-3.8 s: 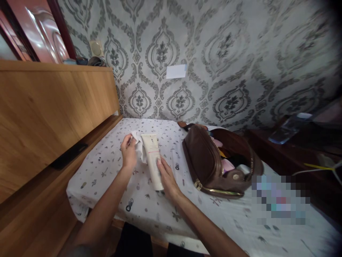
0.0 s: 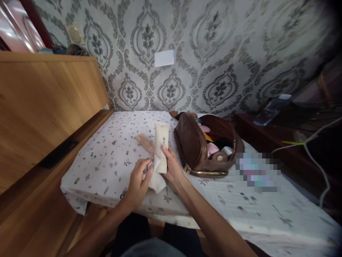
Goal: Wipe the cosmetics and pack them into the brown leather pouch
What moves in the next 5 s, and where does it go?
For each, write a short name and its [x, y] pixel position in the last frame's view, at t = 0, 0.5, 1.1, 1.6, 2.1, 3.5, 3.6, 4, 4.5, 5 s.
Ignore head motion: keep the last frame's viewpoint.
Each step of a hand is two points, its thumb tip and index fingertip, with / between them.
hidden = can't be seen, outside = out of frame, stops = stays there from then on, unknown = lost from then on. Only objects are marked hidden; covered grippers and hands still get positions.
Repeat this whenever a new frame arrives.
large cream cosmetic tube: [161, 147] [161, 141] [167, 133] [150, 143] [145, 148] [133, 151] [132, 164] [164, 179] [217, 176] [244, 135]
white wipe: [156, 176] [149, 173] [138, 161] [125, 165] [125, 162] [127, 158] [127, 163] [151, 171] [194, 158] [192, 126]
left hand: [152, 168]/[155, 161] [153, 166]/[149, 154] [140, 165]/[139, 173] [125, 157]/[129, 156] [131, 158]/[124, 151] [132, 148]/[127, 142] [133, 142]/[126, 136] [158, 130]/[150, 139] [202, 119]/[190, 130] [207, 108]/[204, 111]
right hand: [160, 145]/[161, 143] [154, 147]/[159, 142] [150, 136]/[161, 136] [143, 140]/[147, 143] [145, 141]/[146, 142] [133, 162]/[134, 149] [132, 169]/[131, 155] [170, 198]/[153, 177] [234, 209]/[211, 185] [257, 142]/[248, 130]

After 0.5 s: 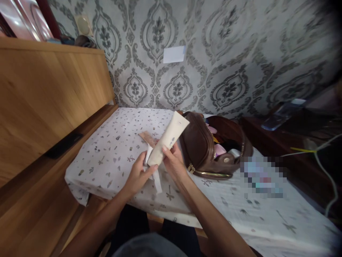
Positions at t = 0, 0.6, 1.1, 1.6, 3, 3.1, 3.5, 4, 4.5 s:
large cream cosmetic tube: [168, 138] [175, 131] [156, 141] [151, 145] [139, 147] [138, 160] [170, 177] [226, 178] [256, 138]
white wipe: [153, 170] [143, 158] [130, 160] [130, 157] [132, 154] [132, 159] [158, 168] [203, 157] [200, 126]
left hand: [157, 164]/[154, 152] [145, 161]/[144, 169] [130, 152]/[133, 152] [136, 154]/[130, 147] [138, 144]/[133, 137] [139, 138]/[132, 131] [167, 127]/[157, 136] [214, 119]/[200, 129] [217, 108]/[213, 111]
right hand: [161, 144]/[165, 139] [157, 133]/[168, 134] [150, 137]/[153, 140] [152, 138]/[152, 139] [138, 158]/[139, 146] [138, 165]/[136, 151] [177, 196]/[158, 174] [243, 211]/[218, 186] [270, 146]/[260, 133]

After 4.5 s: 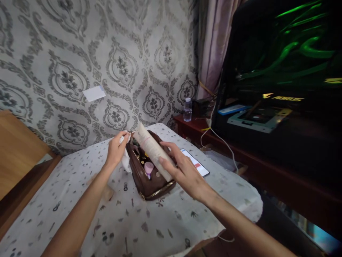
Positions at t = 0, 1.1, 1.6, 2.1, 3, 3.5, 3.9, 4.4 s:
large cream cosmetic tube: [154, 151] [146, 148] [143, 149] [146, 150] [151, 148] [152, 149] stops
white wipe: [125, 153] [125, 155] [123, 151] [122, 148] [126, 145] [140, 140] stops
left hand: [129, 134]/[131, 135] [137, 136]/[141, 134] [135, 134]/[139, 132] [139, 137]/[144, 133] [142, 141]/[148, 136] [149, 150]/[150, 136] stops
right hand: [159, 157]/[158, 144] [142, 148]/[144, 146] [142, 152]/[146, 151] [146, 152]/[148, 151] [153, 157]/[151, 147] [152, 158]/[155, 147] [166, 163]/[158, 147] [164, 166]/[161, 144]

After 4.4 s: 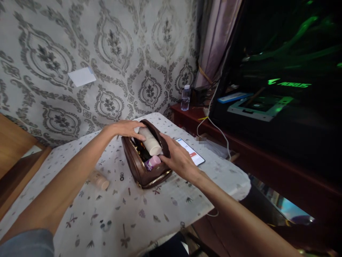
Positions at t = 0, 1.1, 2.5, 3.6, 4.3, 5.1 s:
large cream cosmetic tube: [150, 141] [149, 141] [140, 148] stops
small peach cosmetic tube: [99, 180] [99, 180] [99, 180] [104, 181] [97, 190] [107, 195]
white wipe: [137, 130] [137, 130] [73, 153] [97, 180] [91, 217] [102, 174]
left hand: [145, 140]/[146, 127] [146, 141]/[148, 127] [70, 129]/[69, 141] [96, 179]/[99, 178] [99, 190]/[100, 194] [101, 186]/[103, 170]
right hand: [161, 156]/[159, 133] [167, 155]/[154, 141] [149, 172]/[138, 167] [100, 185]/[102, 169] [87, 184]/[91, 180] [104, 168]/[99, 173]

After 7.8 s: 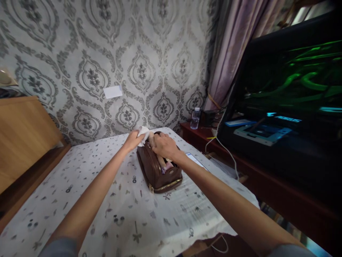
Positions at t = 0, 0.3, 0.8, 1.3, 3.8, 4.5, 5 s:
white wipe: hidden [146, 133] [144, 131] [144, 133] hidden [147, 125] [156, 145]
brown leather pouch: [159, 166] [159, 166] [159, 166] [161, 162] [160, 159] [165, 156] [167, 157]
right hand: [155, 145]/[154, 139] [152, 141]/[150, 137] [153, 139]/[152, 138] [159, 139]/[158, 133] [151, 157]/[152, 141] [150, 157]/[152, 143] [150, 160]/[156, 141]

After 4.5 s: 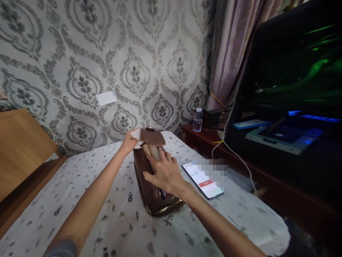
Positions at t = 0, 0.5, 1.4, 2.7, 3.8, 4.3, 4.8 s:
white wipe: [137, 137] [147, 163] [145, 169] [121, 178] stops
left hand: [145, 137]/[145, 133] [151, 157]/[156, 154] [151, 161]/[154, 161] [121, 180]/[119, 166] [142, 140]/[141, 146] unknown
right hand: [145, 173]/[147, 155] [144, 179]/[151, 153] [160, 191]/[166, 174] [151, 179]/[156, 161] [149, 177]/[151, 160] stops

